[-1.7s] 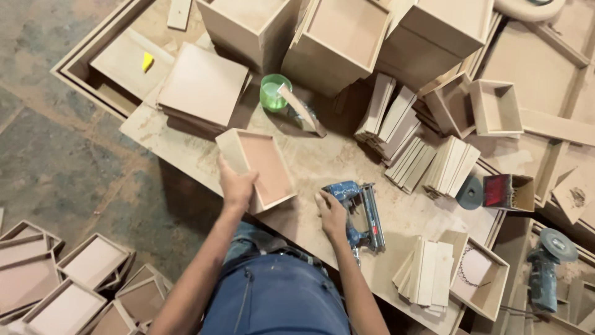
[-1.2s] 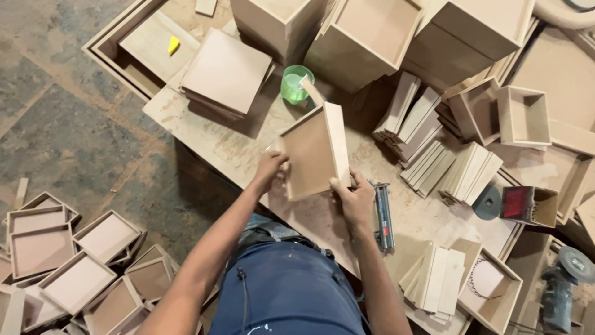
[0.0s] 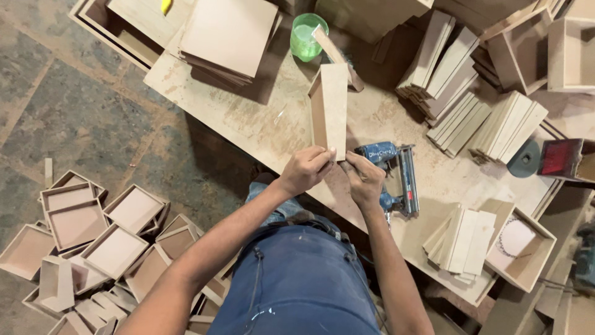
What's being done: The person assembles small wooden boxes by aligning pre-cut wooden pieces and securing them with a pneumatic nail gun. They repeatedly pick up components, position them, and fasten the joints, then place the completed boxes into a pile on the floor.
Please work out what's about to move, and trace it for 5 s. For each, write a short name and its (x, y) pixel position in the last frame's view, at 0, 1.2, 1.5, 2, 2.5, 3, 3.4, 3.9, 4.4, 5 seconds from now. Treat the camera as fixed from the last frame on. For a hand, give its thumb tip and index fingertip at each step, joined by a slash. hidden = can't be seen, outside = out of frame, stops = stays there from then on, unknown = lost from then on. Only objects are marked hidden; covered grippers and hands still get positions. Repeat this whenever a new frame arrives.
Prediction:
shallow square wooden box: (329, 114) (322, 107) (325, 111) (321, 108) (322, 107) (322, 107) (317, 104) (320, 123) (313, 122) (311, 112)
blue pneumatic nail gun: (390, 175) (396, 182) (381, 196) (371, 187) (372, 184) (386, 187) (373, 167) (382, 178) (380, 169) (380, 169)
left hand: (332, 162)/(334, 151) (321, 147)/(325, 144) (318, 148)/(327, 145) (318, 147)/(324, 143) (318, 146)/(322, 143) (320, 143)/(323, 141) (340, 129)/(320, 79) (313, 130)/(335, 96) (313, 129)/(330, 127) (308, 163)/(309, 152)
right hand: (344, 162)/(346, 152) (387, 182)/(391, 183) (373, 208)/(376, 210) (365, 198)/(369, 199) (368, 196)/(373, 197) (379, 198)/(385, 202) (366, 175)/(382, 172) (365, 166)/(380, 154) (334, 167)/(337, 152) (330, 160)/(333, 150)

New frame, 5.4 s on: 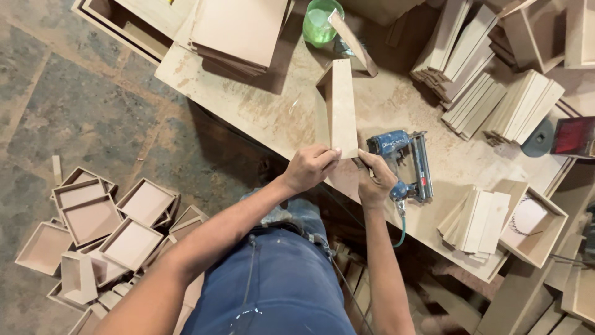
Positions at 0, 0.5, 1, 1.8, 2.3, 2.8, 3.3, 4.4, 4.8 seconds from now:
blue pneumatic nail gun: (403, 164) (403, 164) (403, 164) (403, 164) (417, 171) (397, 196) (388, 192) (402, 189) (402, 185)
left hand: (338, 159)/(338, 154) (341, 158)/(341, 152) (341, 160)/(342, 152) (334, 155)/(344, 150) stops
right hand: (357, 157)/(361, 150) (351, 163)/(364, 151) (338, 158)/(364, 153) (390, 177)/(420, 161) (412, 174)/(414, 175) (396, 213)/(401, 207) (390, 210)/(392, 198) (402, 207)/(403, 192) (404, 206)/(406, 191)

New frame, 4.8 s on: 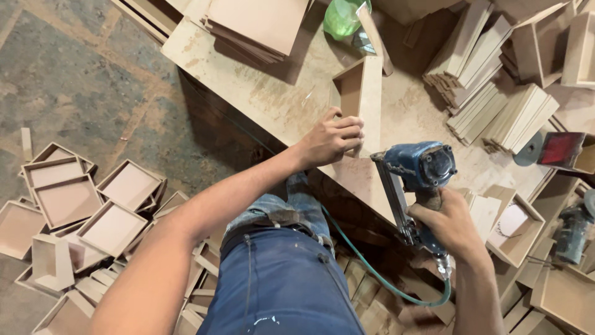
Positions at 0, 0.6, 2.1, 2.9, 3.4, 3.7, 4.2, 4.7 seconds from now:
shallow square wooden box: (360, 104) (369, 106) outside outside hidden hidden outside outside
blue pneumatic nail gun: (414, 190) (429, 185) (435, 189) stops
left hand: (352, 146)/(356, 145) (350, 144)/(356, 141) (378, 143)/(391, 122) (354, 168)/(342, 132) (287, 191)/(285, 174) (234, 209)/(237, 198) (196, 251)/(193, 244) (195, 242)/(199, 240)
right hand: (412, 209)/(413, 195) (416, 199)/(423, 193) (480, 128)/(480, 117) (452, 161)/(458, 122) (394, 221)/(387, 144) (287, 180)/(273, 161) (225, 176)/(223, 175) (261, 191)/(261, 184)

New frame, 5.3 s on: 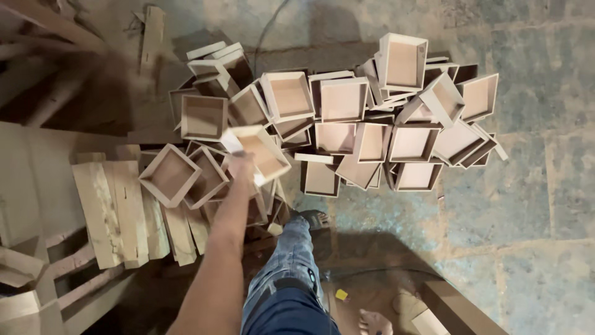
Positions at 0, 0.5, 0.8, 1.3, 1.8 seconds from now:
shallow square wooden box: (258, 154) (240, 169) (240, 169) hidden hidden
left hand: (254, 152)/(240, 152) (287, 163)/(286, 164) (363, 231)/(360, 235) outside outside
right hand: (353, 290)/(357, 293) (376, 285)/(375, 291) (378, 283)/(377, 284) outside outside

